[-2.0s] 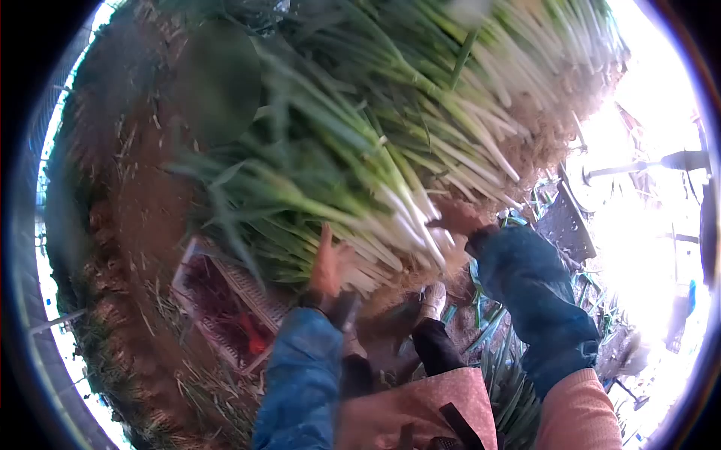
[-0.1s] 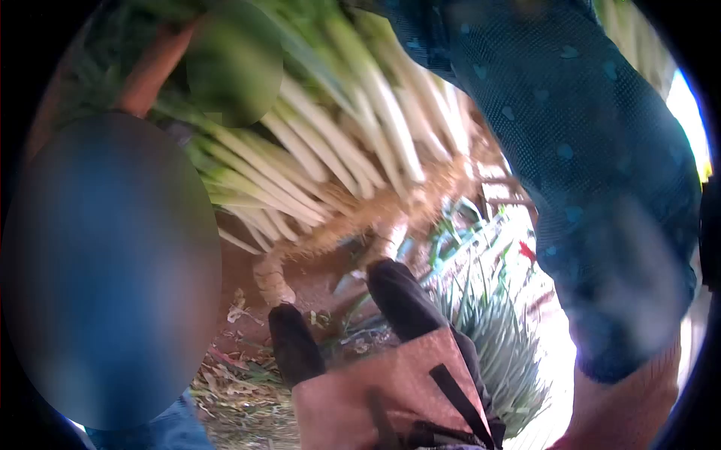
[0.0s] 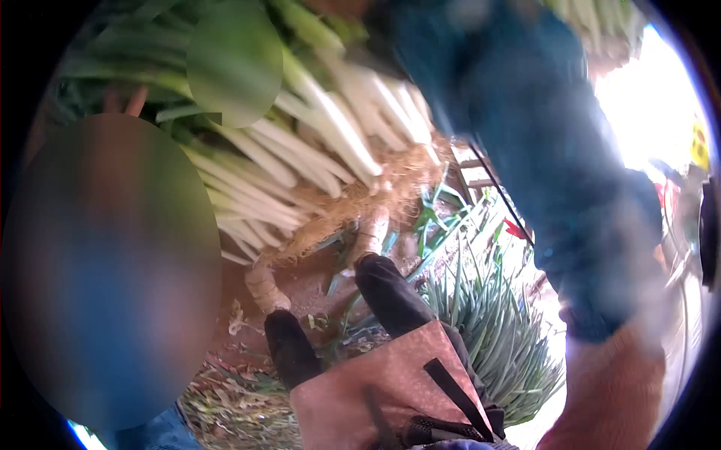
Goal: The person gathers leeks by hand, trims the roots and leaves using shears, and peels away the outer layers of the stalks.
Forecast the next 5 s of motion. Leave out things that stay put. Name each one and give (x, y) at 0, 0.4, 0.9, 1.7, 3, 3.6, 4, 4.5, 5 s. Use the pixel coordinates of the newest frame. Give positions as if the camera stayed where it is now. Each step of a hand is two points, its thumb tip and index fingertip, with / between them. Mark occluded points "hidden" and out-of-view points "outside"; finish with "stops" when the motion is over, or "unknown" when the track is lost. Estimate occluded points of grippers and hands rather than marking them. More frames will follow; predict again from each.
metal leek peeling tool with thin tip: hidden (539, 196) (539, 196) (539, 196) (610, 200) outside outside (491, 443) (470, 432)
left hand: (128, 99)/(109, 78) (234, 358)/(220, 345) (292, 365)/(278, 354) (319, 355)/(304, 342) (575, 300)/(561, 291) outside outside outside (476, 443)/(470, 438)
right hand: outside (480, 281)/(487, 261) (442, 198)/(465, 174) (381, 381)/(378, 374) (621, 218)/(614, 213) (560, 449)/(551, 447) outside outside (491, 443)/(474, 443)

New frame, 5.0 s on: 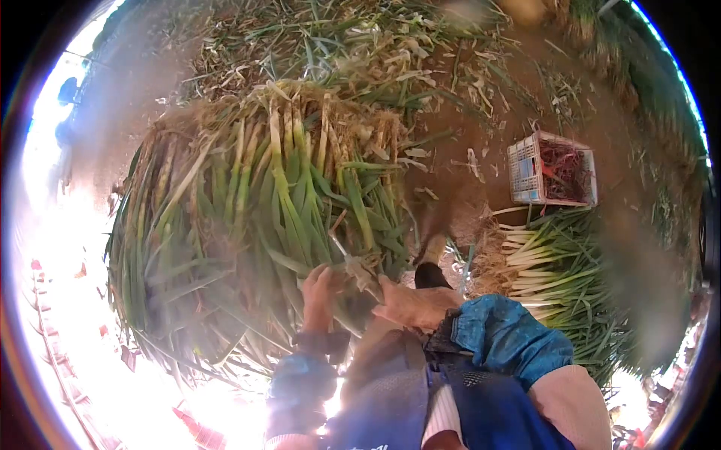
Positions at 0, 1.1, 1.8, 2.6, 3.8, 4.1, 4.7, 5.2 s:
metal leek peeling tool with thin tip: (360, 272) (385, 205) (403, 216) (380, 246) (354, 217) (353, 195) (365, 169) (360, 198)
leek: (355, 200) (335, 174) (354, 194) (352, 192) (319, 214) (329, 193) (373, 174) (373, 174)
leek: hidden (320, 155) (320, 155) (320, 155) (320, 155) (320, 155) (321, 136) (325, 159)
left hand: (331, 269)/(334, 263) (346, 189)/(345, 188) (356, 209)/(355, 209) (349, 214)/(343, 217) (320, 255)/(323, 252) (329, 235)/(327, 229) (330, 183)/(318, 176) (337, 205)/(335, 200)
right hand: (377, 307)/(383, 280) (412, 201)/(414, 190) (422, 226)/(427, 206) (400, 247)/(408, 235) (370, 226)/(379, 210) (369, 206)/(375, 191) (382, 168)/(384, 150) (383, 195)/(385, 177)

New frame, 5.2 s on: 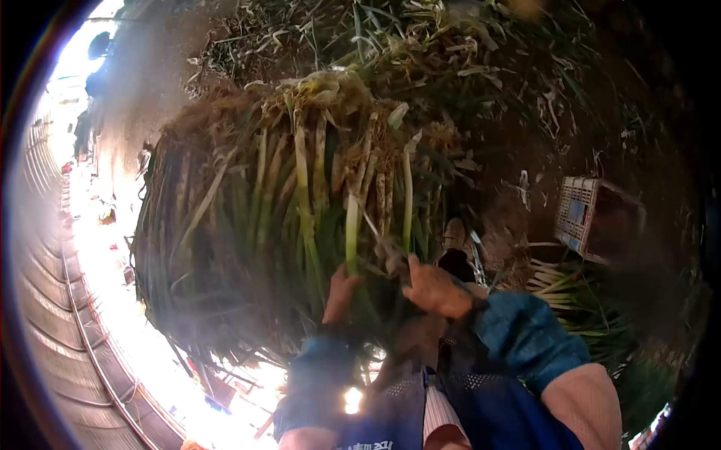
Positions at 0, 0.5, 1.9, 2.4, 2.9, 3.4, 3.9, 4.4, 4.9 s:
metal leek peeling tool with thin tip: (389, 252) (369, 258) (349, 278) (350, 273) (330, 282) (333, 292) (328, 288) (334, 291) (337, 291)
leek: (351, 231) (339, 252) (380, 217) stops
leek: (304, 197) (304, 197) (310, 235) (308, 256) (310, 285) (312, 290) (314, 288) (317, 289) (307, 297)
left hand: (360, 276)/(359, 263) (351, 297)/(351, 278) (330, 280)/(330, 269) (332, 301)/(330, 287) (337, 330)/(330, 308) (339, 328)/(325, 304) (345, 336)/(332, 310) (349, 336)/(327, 313) (350, 334)/(324, 314)
right hand: (408, 286)/(416, 260) (387, 286)/(396, 258) (373, 320)/(378, 285) (371, 317)/(378, 280) (353, 313)/(356, 288) (361, 319)/(362, 297) (351, 311)/(352, 280) (355, 317)/(356, 287) (357, 315)/(358, 286)

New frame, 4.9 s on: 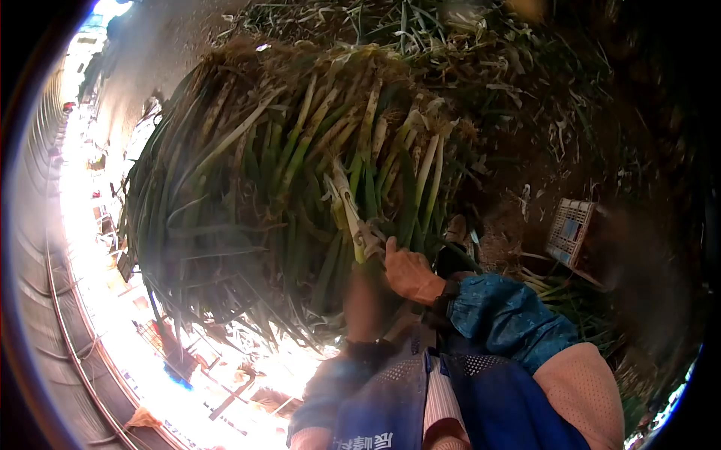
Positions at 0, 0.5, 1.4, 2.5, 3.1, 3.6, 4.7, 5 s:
metal leek peeling tool with thin tip: (373, 238) (370, 234) (424, 201) (391, 221) (378, 196) (414, 217) (363, 208) (374, 224)
leek: (355, 231) (350, 237) (410, 187) (419, 168) stops
leek: (366, 133) (366, 133) (366, 133) (363, 187) (356, 219) (382, 189) (417, 187) (417, 187)
leek: hidden hidden hidden (330, 152) (330, 152) (330, 152) (325, 150) (344, 168)
left hand: (382, 284)/(358, 260) (369, 301)/(352, 270) (394, 221)/(391, 204) (365, 245)/(353, 242) (360, 287)/(347, 281) (379, 252)/(370, 245) (320, 177)/(313, 168) (336, 198)/(328, 190)
right hand: (390, 266)/(396, 237) (388, 267)/(396, 236) (428, 236)/(439, 208) (409, 258)/(418, 227) (390, 226)/(399, 203) (431, 254)/(441, 222) (383, 253)/(393, 215) (389, 267)/(400, 233)

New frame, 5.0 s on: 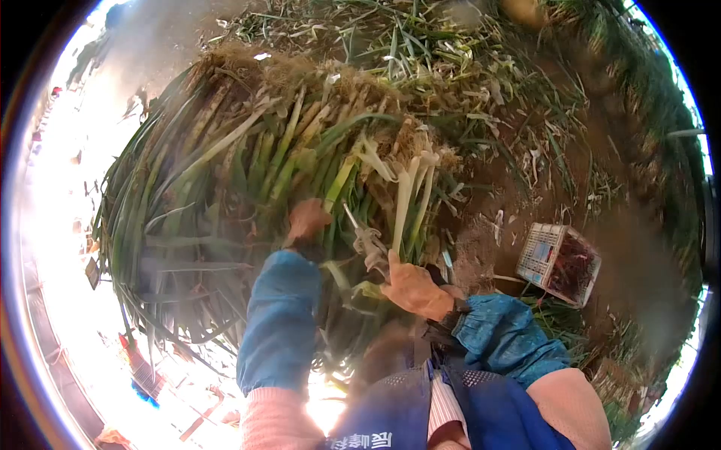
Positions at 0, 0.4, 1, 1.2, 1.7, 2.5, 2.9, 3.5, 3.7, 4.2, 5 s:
metal leek peeling tool with thin tip: (370, 245) (375, 242) (377, 212) (376, 206) (403, 239) (403, 219) (383, 252) (360, 219) (355, 215) (340, 189) (393, 219)
leek: (337, 188) (341, 202) (358, 210) (358, 209) (368, 180) (407, 173) stops
leek: (296, 152) (296, 152) (296, 152) (296, 152) (296, 152) (301, 153) (342, 171) (337, 193) (330, 205) (330, 210) (418, 153)
left hand: (326, 218)/(318, 210) (342, 242)/(340, 239) (357, 281)/(353, 262) (356, 289)/(352, 267) (362, 244)/(354, 218) (287, 193)/(283, 184) (339, 233)/(323, 224) (342, 264)/(327, 247) (340, 281)/(323, 259) (344, 295)/(325, 273) (293, 173)/(289, 168)
right hand: (384, 288)/(394, 254) (396, 285)/(404, 259) (395, 243)/(401, 217) (391, 233)/(398, 213) (427, 282)/(437, 251) (417, 252)/(425, 223) (408, 286)/(412, 263) (381, 255)/(386, 226) (379, 250)/(382, 222) (359, 218)/(361, 193) (412, 254)/(418, 223)

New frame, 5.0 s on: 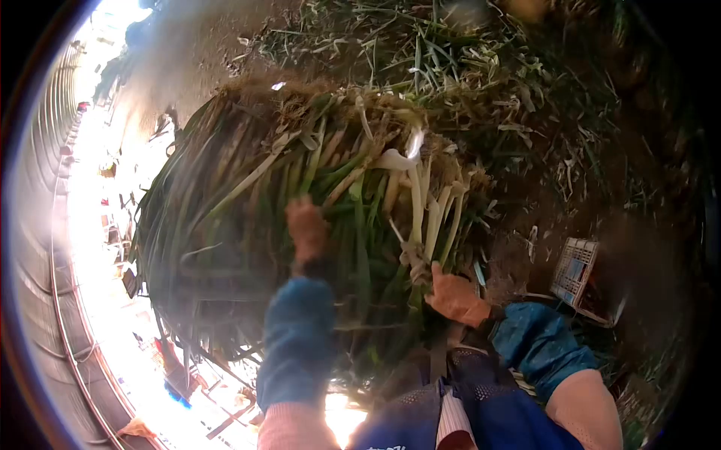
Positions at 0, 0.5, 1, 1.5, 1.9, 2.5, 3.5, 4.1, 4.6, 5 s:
metal leek peeling tool with thin tip: (413, 259) (383, 281) (370, 269) (352, 260) (422, 237) (414, 242) (387, 293) (372, 270) (354, 271) (354, 275)
leek: (310, 174) (342, 206) (342, 258) (340, 266) (394, 233) (388, 227) stops
leek: (250, 180) (250, 180) (250, 180) (250, 180) (250, 180) (250, 180) (334, 210) (331, 205) (323, 247) (337, 261)
left hand: (316, 212)/(311, 207) (350, 258)/(341, 254) (367, 319)/(362, 312) (371, 340)/(364, 325) (398, 316)/(388, 305) (238, 203)/(230, 192) (349, 272)/(344, 260) (343, 257)/(339, 255) (353, 308)/(348, 297) (358, 328)/(354, 312)
right hand: (430, 294)/(439, 262) (406, 319)/(413, 285) (394, 297)/(396, 277) (375, 290)/(373, 262) (429, 266)/(437, 243) (424, 274)/(438, 250) (409, 320)/(413, 296) (392, 301)/(399, 269) (380, 299)/(381, 270) (377, 297)/(379, 274)

